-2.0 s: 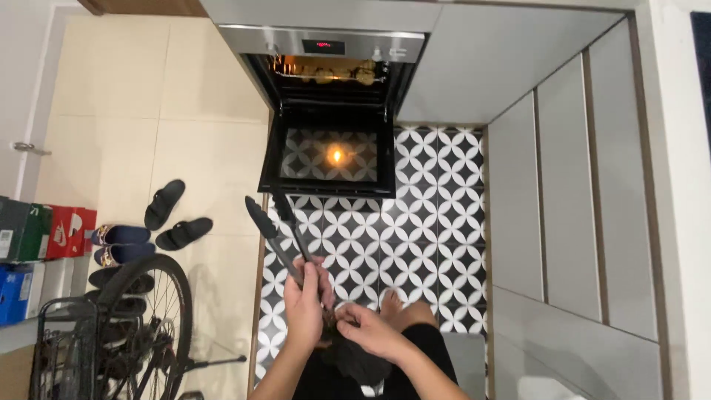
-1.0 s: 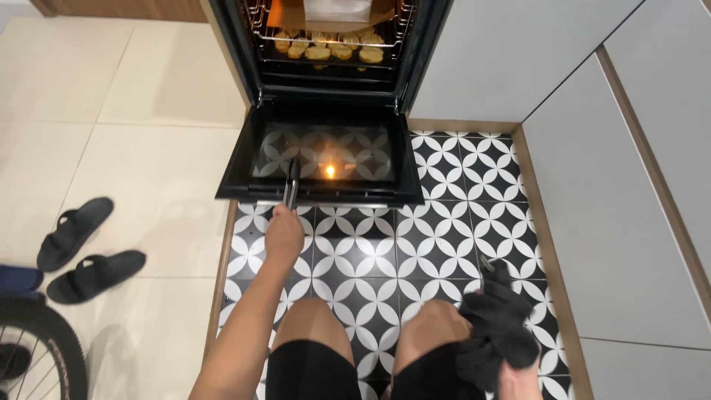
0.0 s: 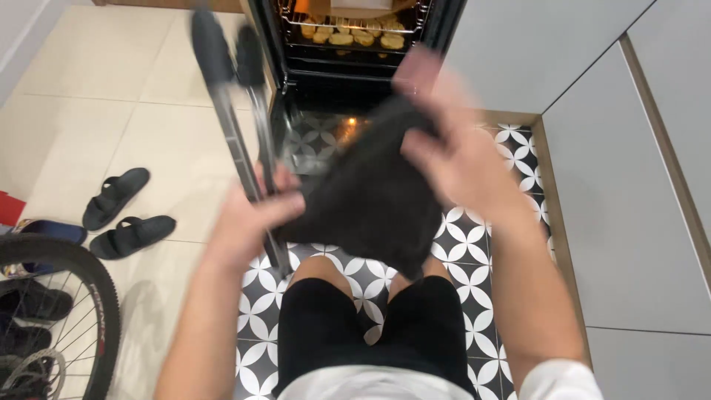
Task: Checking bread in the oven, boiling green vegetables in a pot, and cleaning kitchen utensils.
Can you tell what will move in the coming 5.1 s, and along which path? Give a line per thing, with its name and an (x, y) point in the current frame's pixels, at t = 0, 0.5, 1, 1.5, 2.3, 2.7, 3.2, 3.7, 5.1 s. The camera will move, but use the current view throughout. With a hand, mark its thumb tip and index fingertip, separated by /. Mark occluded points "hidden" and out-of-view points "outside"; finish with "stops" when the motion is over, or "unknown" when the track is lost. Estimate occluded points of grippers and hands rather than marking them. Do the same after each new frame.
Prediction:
metal tongs with black tips: (251, 156) (338, 275) (231, 235) (289, 179) (313, 78) (315, 79) (309, 89) (312, 103) (269, 212)
black cloth: (372, 194) (388, 274) (355, 229) (360, 228) (411, 172) (412, 156) (436, 97) (422, 92) (394, 226)
wire rack with square cake pan on baking liner: (358, 7) (358, 7) (358, 7) (358, 7) (358, 7) (353, 34) (353, 29) (360, 40) (333, 151)
left hand: (296, 200)/(280, 182) (372, 297)/(365, 279) (301, 244)/(277, 240) (319, 213)/(300, 212) (313, 70)/(322, 93) (317, 68)/(322, 81) (309, 87)/(314, 99) (312, 105)/(320, 117) (269, 214)/(275, 228)
right hand: (401, 145)/(414, 70) (416, 249)/(395, 245) (382, 259)/(408, 181) (390, 205)/(402, 215) (430, 178)/(427, 177) (435, 161)/(430, 158) (441, 100)/(444, 94) (431, 92)/(426, 95) (397, 228)/(400, 221)

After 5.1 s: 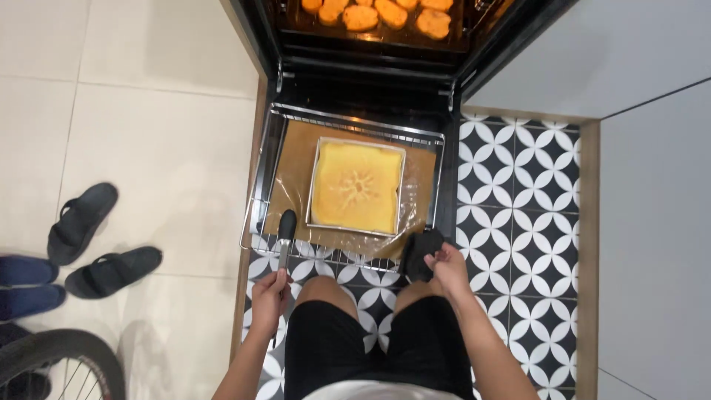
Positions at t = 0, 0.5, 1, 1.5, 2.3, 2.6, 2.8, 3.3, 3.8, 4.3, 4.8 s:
metal tongs with black tips: (282, 264) (279, 268) (246, 317) (224, 373) (348, 328) (356, 292) (325, 294) (228, 285) (194, 245) (209, 264) (240, 276)
black cloth: (421, 253) (411, 265) (404, 265) (331, 259) (471, 311) (480, 334) (467, 319) (434, 272) (412, 248) (400, 270) (393, 259)
wire rack with square cake pan on baking liner: (354, 187) (353, 202) (349, 196) (359, 177) (351, 182) (346, 185) (336, 185) (301, 195) (301, 199) (317, 201) (310, 202)
left hand: (282, 268)/(291, 284) (279, 271)/(286, 284) (241, 318)/(254, 328) (222, 381)/(240, 372) (349, 317)/(353, 336) (360, 292)/(363, 295) (324, 297)/(330, 298) (223, 291)/(226, 292) (185, 250)/(188, 252) (206, 266)/(216, 267) (241, 281)/(248, 285)
right hand: (425, 257)/(428, 247) (415, 269)/(421, 266) (409, 267)/(414, 269) (330, 267)/(330, 279) (457, 312)/(450, 301) (481, 326)/(481, 307) (475, 312)/(467, 303) (448, 270)/(434, 267) (415, 250)/(412, 247) (404, 272)/(402, 265) (395, 268)/(391, 256)

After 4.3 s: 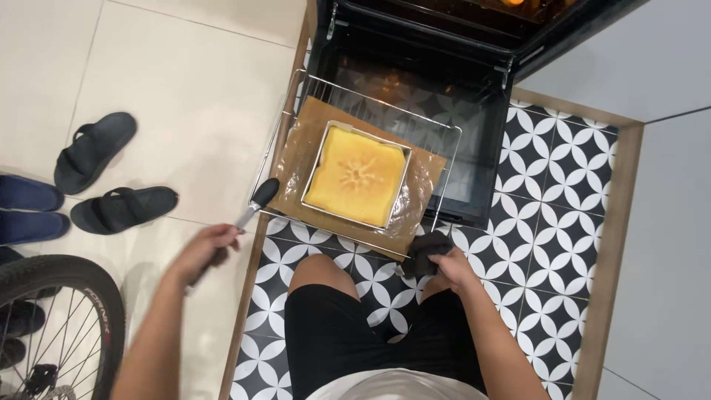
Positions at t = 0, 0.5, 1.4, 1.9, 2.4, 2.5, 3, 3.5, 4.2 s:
metal tongs with black tips: (235, 230) (268, 246) (290, 251) (358, 186) (360, 120) (356, 105) (357, 36) (357, 29) (382, 45)
black cloth: (425, 253) (419, 242) (472, 222) (529, 145) (535, 109) (532, 109) (473, 91) (479, 2) (477, 158)
wire rack with square cake pan on baking liner: (355, 174) (347, 176) (379, 156) (442, 69) (458, 6) outside outside outside hidden
black baking tray of bread slices: (489, 4) (489, 4) (489, 4) (489, 4) (489, 4) hidden hidden hidden outside
left hand: (233, 232)/(242, 234) (269, 252)/(275, 256) (291, 255)/(302, 252) (361, 183)/(367, 184) (364, 115)/(370, 121) (360, 99)/(367, 108) (360, 28)/(366, 42) (364, 20)/(361, 46) (388, 21)/(389, 40)
right hand: (430, 256)/(427, 248) (421, 251)/(417, 239) (475, 234)/(473, 213) (530, 156)/(526, 141) (536, 120)/(530, 105) (532, 119)/(529, 108) (473, 92)/(477, 79) outside (499, 165)/(499, 147)

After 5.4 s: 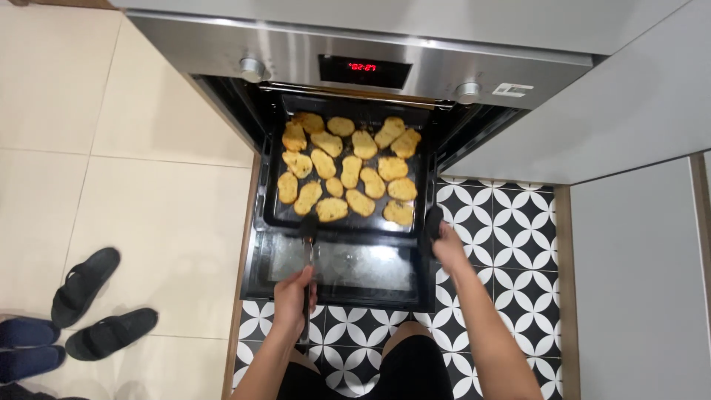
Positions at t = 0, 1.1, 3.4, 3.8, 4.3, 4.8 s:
metal tongs with black tips: (308, 270) (280, 341) outside outside outside outside
black cloth: (432, 226) (377, 344) (405, 384) (482, 272) (434, 291) (467, 345)
black baking tray of bread slices: (348, 169) (321, 280) (335, 360) (335, 360) (326, 292) (333, 262)
left hand: (308, 267)/(317, 273) (287, 373)/(278, 354) outside outside outside (203, 396)/(227, 397)
right hand: (429, 242)/(425, 223) (372, 351)/(371, 334) (436, 376)/(416, 355) (477, 263)/(476, 257) (432, 293)/(437, 285) (512, 335)/(490, 323)

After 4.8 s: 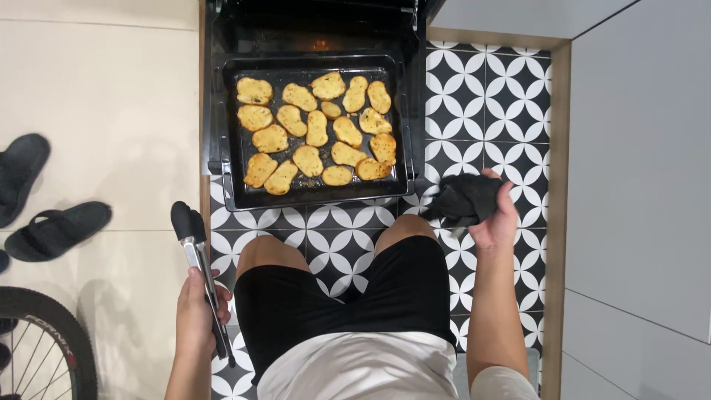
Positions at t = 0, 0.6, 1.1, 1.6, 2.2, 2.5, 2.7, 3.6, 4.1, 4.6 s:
metal tongs with black tips: (202, 278) (224, 274) (227, 267) (237, 121) (259, 1) outside outside outside stops
black cloth: (463, 200) (407, 192) (404, 198) (509, 119) (509, 124) (480, 83) (446, 35) (402, 6) (402, 4) (404, 10)
black baking tray of bread slices: (317, 130) (312, 131) (309, 140) (330, 142) stops
left hand: (191, 268)/(219, 273) (214, 261)/(237, 271) (218, 260)/(238, 268) (234, 119)/(252, 139) outside/(272, 9) outside/(269, 10) outside/(269, 13) outside/(264, 7) stops
right hand: (510, 181)/(488, 174) (409, 186)/(418, 176) (412, 188)/(421, 193) (534, 111)/(517, 96) (538, 118)/(522, 103) (510, 71)/(492, 65) (471, 21)/(457, 19) outside/(417, 7) outside outside/(413, 6)

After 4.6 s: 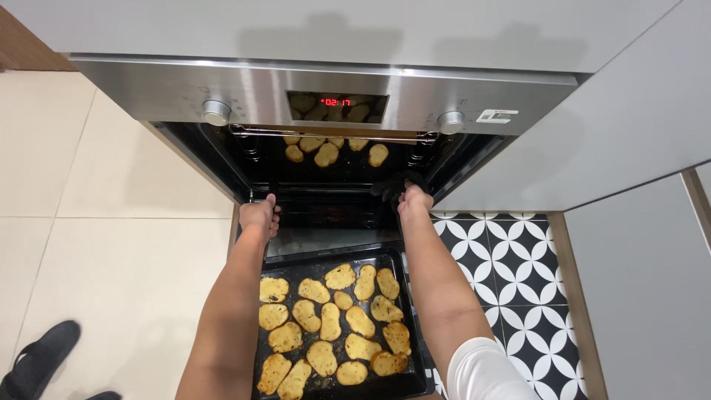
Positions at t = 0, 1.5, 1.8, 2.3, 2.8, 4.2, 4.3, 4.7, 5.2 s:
metal tongs with black tips: (272, 194) (277, 187) (276, 187) (275, 187) (274, 180) (174, 358) (174, 352) (173, 351) (182, 365)
black cloth: (400, 187) (395, 187) (392, 188) (392, 185) (390, 182) (493, 218) (470, 195) (409, 172) (383, 363)
left hand: (273, 192)/(277, 209) (278, 186)/(282, 204) (279, 186)/(282, 202) (277, 185)/(282, 203) (279, 186)/(282, 203) (189, 355)/(171, 362) (187, 355)/(169, 362) (184, 357)/(164, 363) (190, 369)/(172, 363)
right hand: (406, 178)/(407, 183) (392, 176)/(389, 166) (389, 175)/(386, 169) (390, 175)/(386, 170) (393, 174)/(390, 166) (524, 208)/(509, 204) (495, 184)/(482, 181) (418, 161)/(407, 154) (381, 319)/(362, 317)

